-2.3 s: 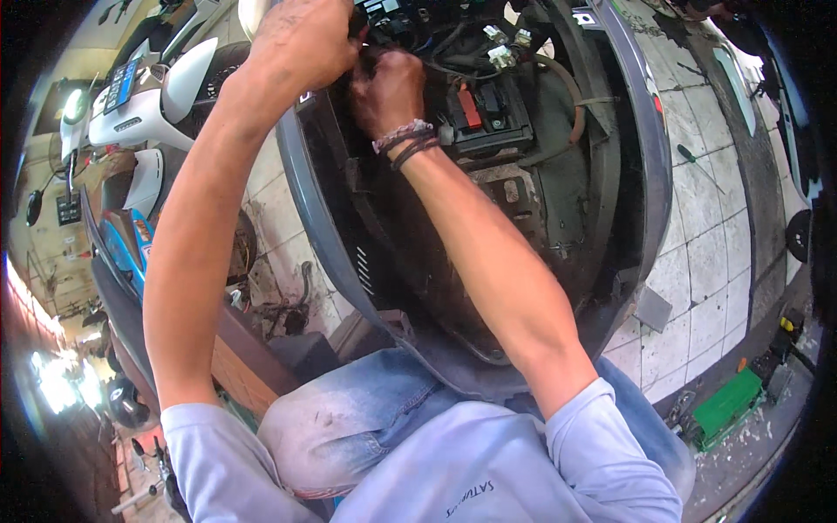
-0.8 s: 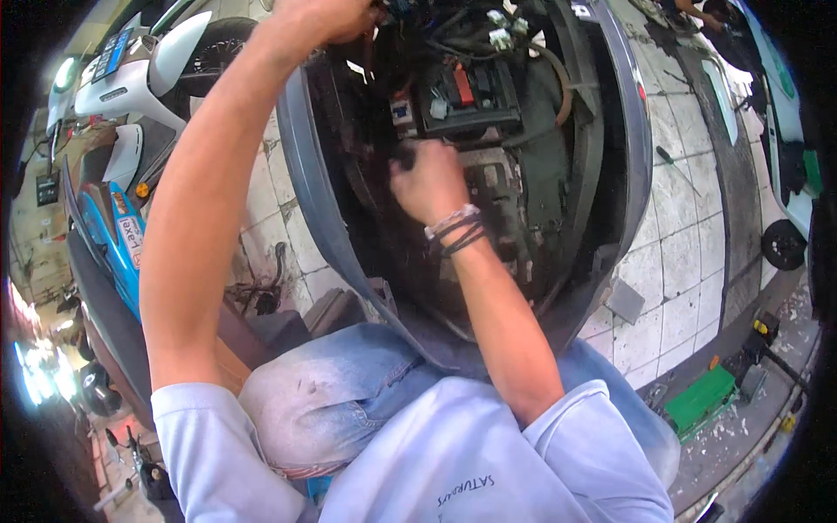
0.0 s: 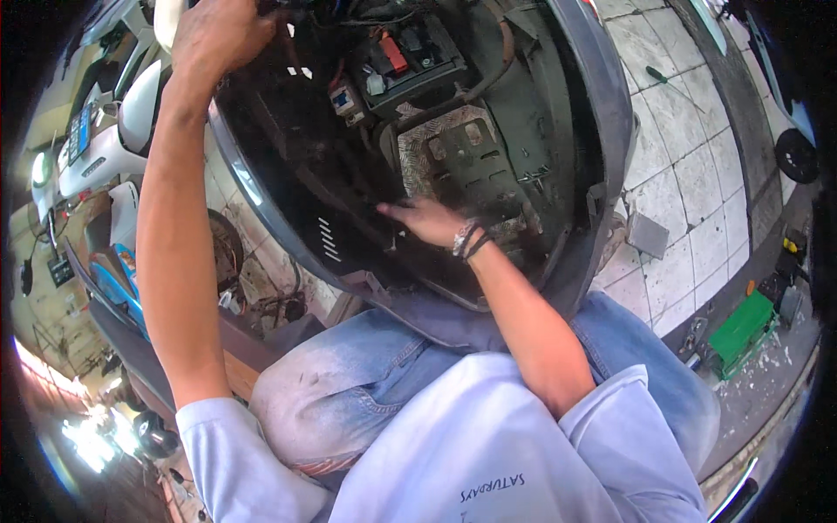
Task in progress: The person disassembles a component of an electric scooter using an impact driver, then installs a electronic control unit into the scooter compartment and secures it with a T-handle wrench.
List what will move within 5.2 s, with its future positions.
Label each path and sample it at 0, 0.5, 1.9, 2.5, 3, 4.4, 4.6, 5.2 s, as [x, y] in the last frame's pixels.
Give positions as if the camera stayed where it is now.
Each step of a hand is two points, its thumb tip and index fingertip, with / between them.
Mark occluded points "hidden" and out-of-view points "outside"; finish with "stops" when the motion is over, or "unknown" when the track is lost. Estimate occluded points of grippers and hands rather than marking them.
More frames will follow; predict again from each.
orange power cable with black sleeve: [289, 47] [284, 37] [289, 42] [306, 35] [318, 30] [297, 47] [305, 39] [297, 47]
left hand: [269, 16]/[244, 17] [273, 4]/outside [271, 3]/[245, 9] [265, 3]/[242, 5] [276, 3]/outside [282, 2]/outside [283, 1]/outside [282, 7]/outside
right hand: [382, 205]/[396, 216] [371, 194]/[394, 207] [368, 186]/[380, 178] [414, 225]/[425, 220] [428, 228]/[432, 233] [531, 180]/[556, 187] [529, 179]/[545, 185] [527, 177]/[543, 180]

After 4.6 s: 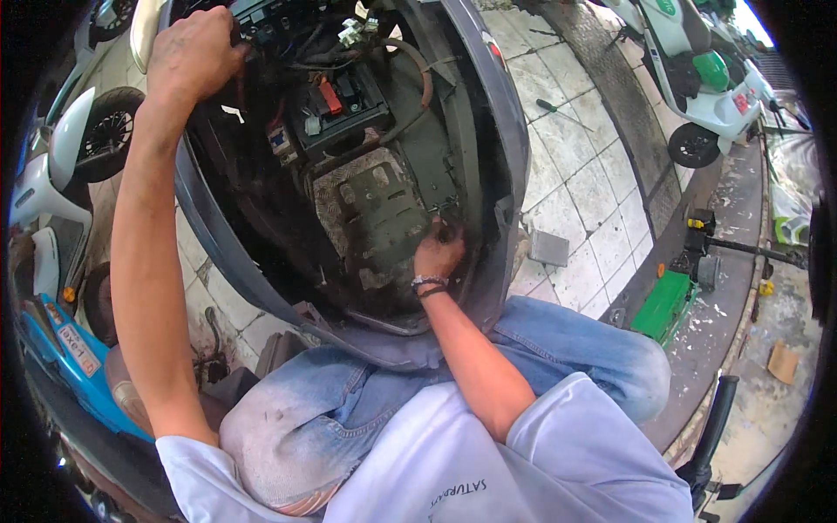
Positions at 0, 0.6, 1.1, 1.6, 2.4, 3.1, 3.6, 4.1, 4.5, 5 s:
orange power cable with black sleeve: [242, 85] [234, 92] [233, 92] [231, 94] [252, 59] hidden hidden hidden hidden [228, 75]
small metal bolt: hidden [433, 217] [431, 216] hidden hidden [242, 55] [236, 53] [240, 49] hidden hidden
left hand: [232, 44]/[214, 34] [229, 51]/[211, 39] [231, 46]/[212, 34] [232, 51]/[213, 40] [241, 55]/[228, 42] [212, 66]/[208, 59] [212, 63]/[205, 57] [209, 64]/[206, 57] [243, 81]/[238, 73] [269, 132]/[258, 150]
right hand: [429, 211]/[443, 215] [427, 209]/[441, 211] [428, 210]/[442, 211] [426, 182]/[436, 191] [266, 49]/[276, 44] [231, 48]/[242, 39] [232, 44]/[245, 42] [235, 39]/[251, 38] [230, 41]/[265, 36] [231, 43]/[272, 40]

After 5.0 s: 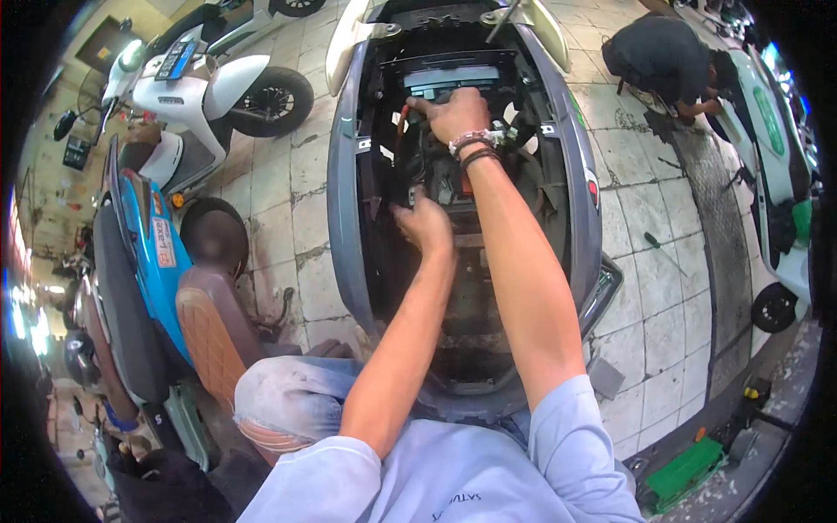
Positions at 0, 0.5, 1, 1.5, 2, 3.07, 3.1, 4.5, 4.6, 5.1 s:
metal T-handle wrench: [504, 21] [504, 21] [504, 21] [504, 21] [504, 21] [504, 21] [504, 21] [504, 21] [504, 21] outside
orange power cable with black sleeve: [402, 122] [404, 123] [405, 123] [403, 122] [402, 122] [403, 123] [404, 122] [399, 124] [414, 122] [418, 126]
left hand: [418, 182]/[403, 190] [430, 198]/[397, 200] [413, 158]/[408, 177] [404, 162]/[399, 168] [407, 159]/[404, 166] [409, 160]/[410, 174] stops
right hand: [411, 99]/[443, 110] [415, 102]/[444, 114] [415, 98]/[440, 111] [415, 96]/[439, 113] [419, 99]/[431, 89] [430, 105]/[430, 95] [429, 107]/[429, 95] [429, 100]/[433, 89] [446, 72]/[449, 55] outside

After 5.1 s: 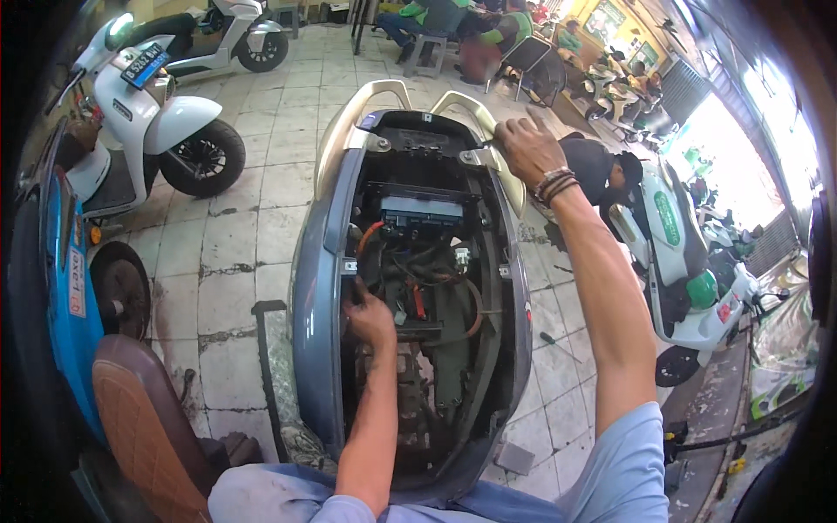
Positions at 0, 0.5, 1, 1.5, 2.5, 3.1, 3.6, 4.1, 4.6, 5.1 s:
metal T-handle wrench: [510, 133] [539, 252] [405, 307] [401, 326] [417, 318] [384, 321] [387, 322] [406, 312] [380, 318] [376, 320]
left hand: [358, 270]/[348, 281] [360, 267]/[349, 277] [359, 266]/[352, 278] [354, 267]/[347, 278] [355, 265]/[345, 273] [357, 270]/[341, 270] [355, 269]/[346, 277] [423, 344]/[405, 323] [402, 450]/[386, 437] [358, 219]/[344, 208]
right hand: [504, 137]/[502, 129] [557, 221]/[521, 236] [412, 352]/[417, 329] [400, 364]/[406, 335] [439, 342]/[414, 326] [391, 332]/[372, 340] [394, 333]/[378, 342] [405, 326]/[390, 328] [387, 327]/[374, 330] [378, 325]/[363, 327]

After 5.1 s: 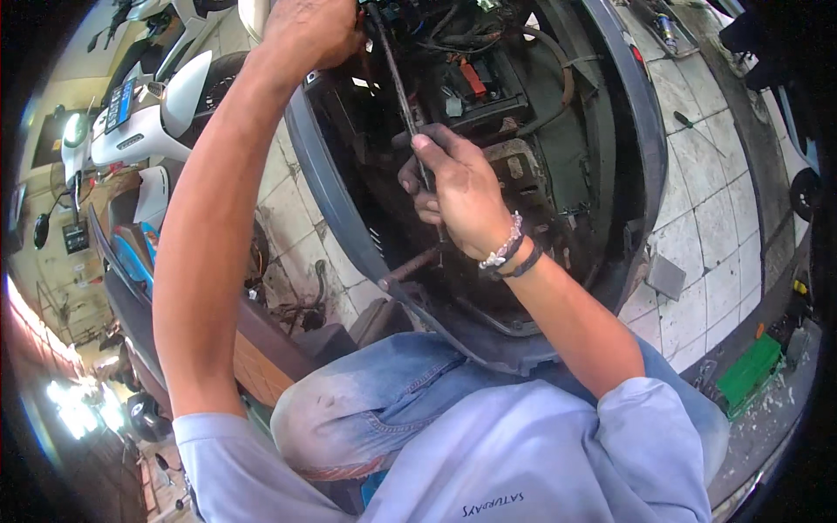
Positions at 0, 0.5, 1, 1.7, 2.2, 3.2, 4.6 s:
metal T-handle wrench: [411, 128] [408, 127] [433, 123] [414, 122] [430, 118] stops
left hand: [344, 30]/[323, 31] [339, 31]/[324, 29] [340, 31]/[326, 33] [348, 27]/[335, 17] [337, 28]/[325, 28] [351, 24]/[337, 16] [348, 25]/[337, 18]
right hand: [418, 133]/[405, 143] [419, 134]/[401, 144] [454, 111]/[423, 126] [430, 123]/[403, 130] [423, 100]/[416, 118] [417, 97]/[425, 113] [405, 66]/[397, 90]

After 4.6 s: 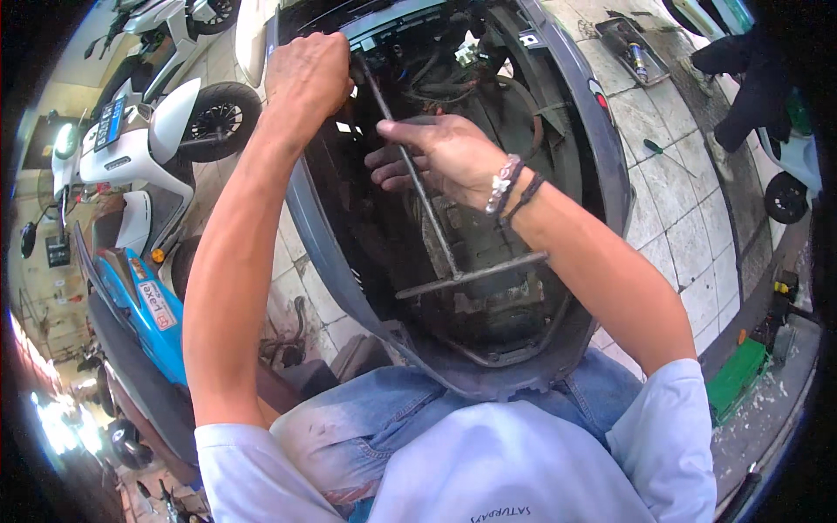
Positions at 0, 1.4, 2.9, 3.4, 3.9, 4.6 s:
orange power cable with black sleeve: [351, 105] [353, 103] [347, 80] stops
left hand: [336, 71]/[327, 63] [337, 67]/[327, 62] [433, 174]/[448, 172] [429, 156]/[450, 148] [390, 110]/[406, 99] [390, 117]/[405, 99]
right hand: [388, 117]/[379, 139] [381, 102]/[390, 121] [403, 105]/[417, 105] [508, 284]/[491, 231] [454, 269]/[457, 235] [454, 262]/[455, 247]

